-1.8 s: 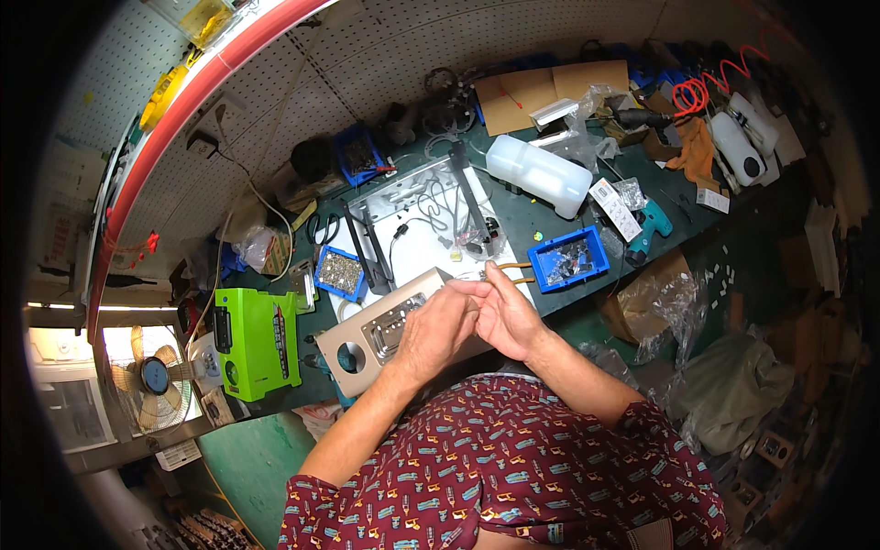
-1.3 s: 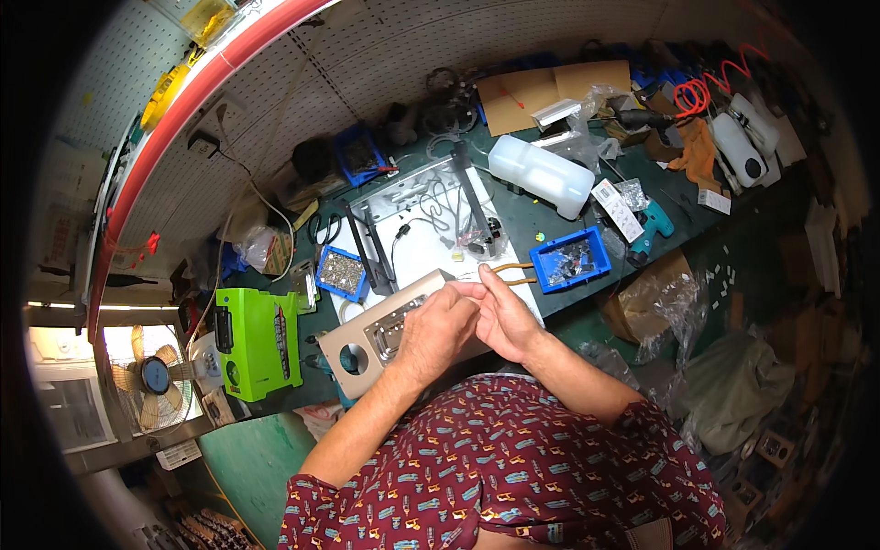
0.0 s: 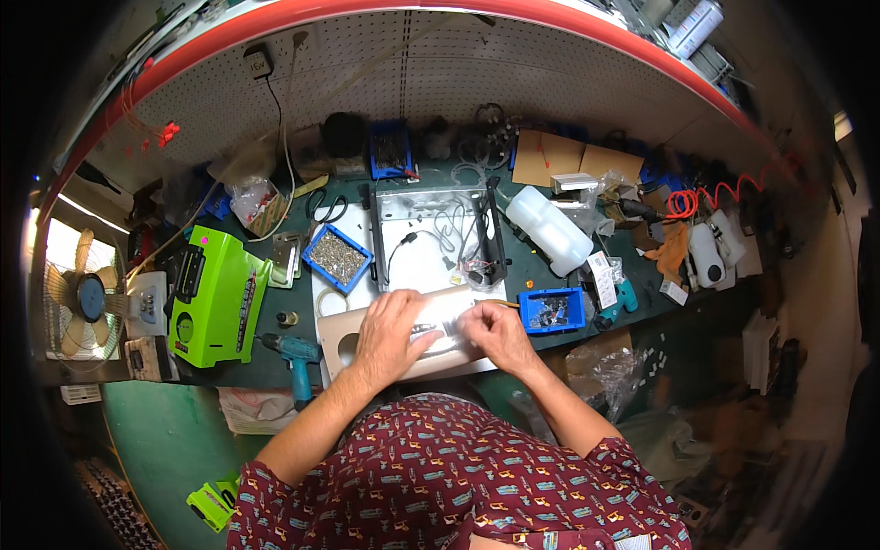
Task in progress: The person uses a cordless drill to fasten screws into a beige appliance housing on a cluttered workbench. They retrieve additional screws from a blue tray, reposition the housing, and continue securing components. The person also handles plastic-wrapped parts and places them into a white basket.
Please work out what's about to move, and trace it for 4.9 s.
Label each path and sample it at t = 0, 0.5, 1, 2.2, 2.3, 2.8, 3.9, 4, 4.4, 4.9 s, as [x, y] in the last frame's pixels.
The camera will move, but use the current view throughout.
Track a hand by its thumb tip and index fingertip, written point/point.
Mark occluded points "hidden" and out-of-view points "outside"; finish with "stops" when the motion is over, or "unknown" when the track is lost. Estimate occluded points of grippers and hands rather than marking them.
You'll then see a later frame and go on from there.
left hand: [434, 335]/[426, 305] [435, 328]/[422, 291] [438, 327]/[426, 290] [419, 310]/[419, 290] [433, 318]/[436, 306] [441, 347]/[438, 342] [376, 384]/[363, 348] [378, 385]/[365, 349] [381, 384]/[370, 349] [337, 374]/[318, 347]
right hand: [462, 324]/[463, 326] [463, 315]/[464, 308] [466, 310]/[465, 301] [499, 263]/[453, 282] [494, 269]/[446, 287] [469, 311]/[430, 330] [405, 364]/[411, 359] [406, 363]/[411, 358] [410, 356]/[414, 356] [393, 332]/[400, 338]

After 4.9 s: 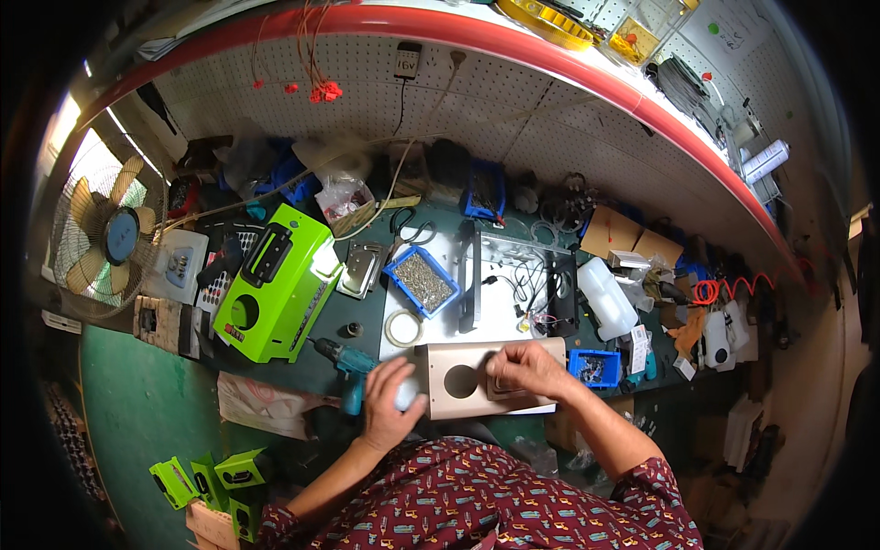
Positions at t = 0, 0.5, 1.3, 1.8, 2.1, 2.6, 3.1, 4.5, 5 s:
beige metal appliance housing: [492, 377] [492, 377] [492, 377] [492, 377] [494, 371] [504, 370] [509, 373] stops
teal cordless drill: [355, 367] [346, 363] [310, 417] [474, 406] [478, 397] [488, 396] [512, 373] [497, 367] [505, 367]
left hand: [420, 398]/[411, 368] [357, 385]/[325, 364] [326, 431]/[305, 415] [494, 431]/[480, 413] [497, 423]/[485, 402] [506, 420]/[494, 400] [527, 405]/[516, 383] [499, 398]/[493, 383] [510, 403]/[499, 381]
right hand: [492, 368]/[493, 374] [497, 295]/[499, 276] [566, 368]/[563, 371] [572, 359]/[573, 360] [523, 356]/[515, 357] [523, 351]/[505, 348] [521, 355]/[505, 350] [533, 352]/[513, 350] [519, 363]/[507, 355]

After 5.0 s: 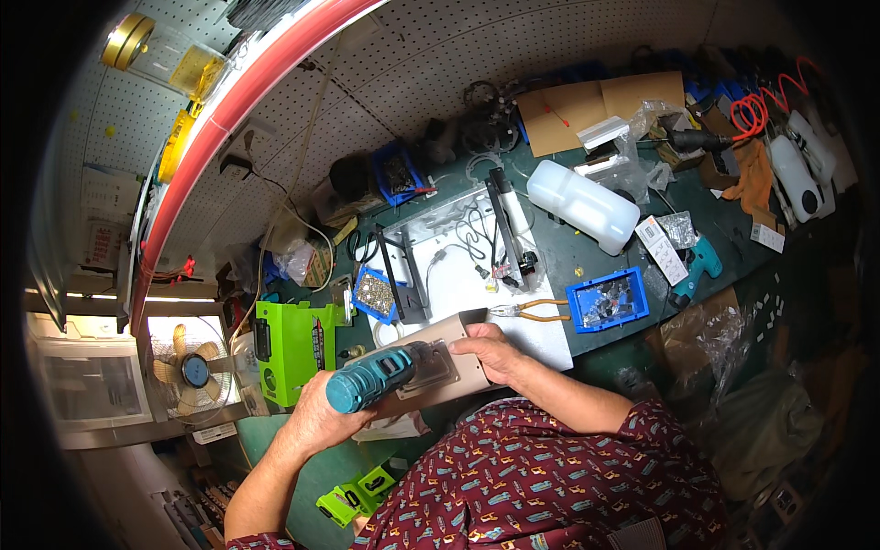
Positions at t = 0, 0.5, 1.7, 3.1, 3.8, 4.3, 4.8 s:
teal cordless drill: [373, 378] [375, 376] [369, 364] [335, 440] [341, 442] [352, 438] [357, 444]
left hand: [376, 412]/[368, 393] [373, 411]/[364, 394] [388, 397]/[394, 363] [360, 460]/[349, 437] [366, 461]/[352, 439] [370, 458]/[359, 439] [374, 459]/[366, 450]
right hand: [452, 348]/[441, 342] [450, 346]/[450, 336] [446, 344]/[441, 335] [600, 302]/[601, 300] [549, 329]/[552, 327] [421, 350]/[405, 358] [429, 354]/[410, 365]

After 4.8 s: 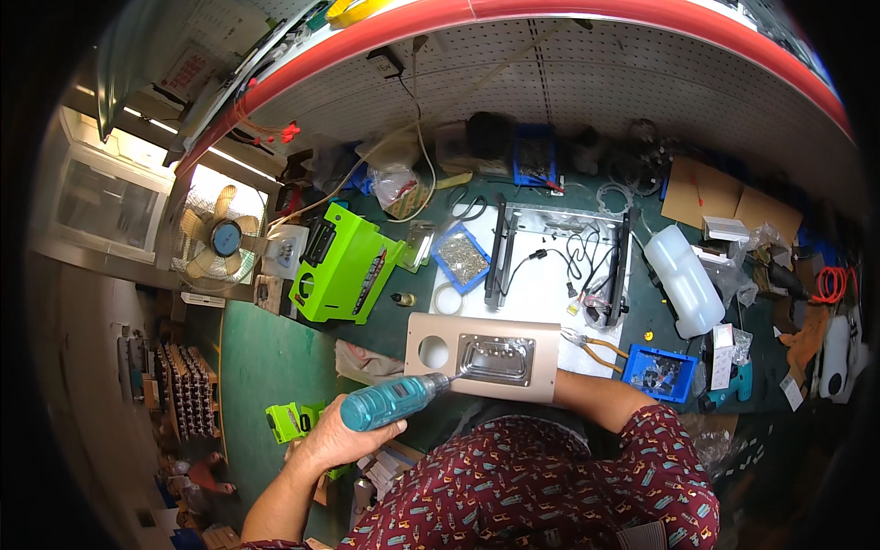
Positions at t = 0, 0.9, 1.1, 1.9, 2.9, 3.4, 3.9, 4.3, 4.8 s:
teal cordless drill: [389, 401] [388, 403] [389, 403] [401, 407] [392, 402] [384, 379] [399, 395] [404, 397] [432, 410]
left hand: [402, 425]/[394, 410] [403, 426]/[397, 409] [403, 426]/[396, 410] [406, 433]/[399, 411] [403, 431]/[391, 414] [398, 413]/[392, 389] [414, 427]/[411, 401] [420, 427]/[422, 402] [452, 440]/[450, 414]

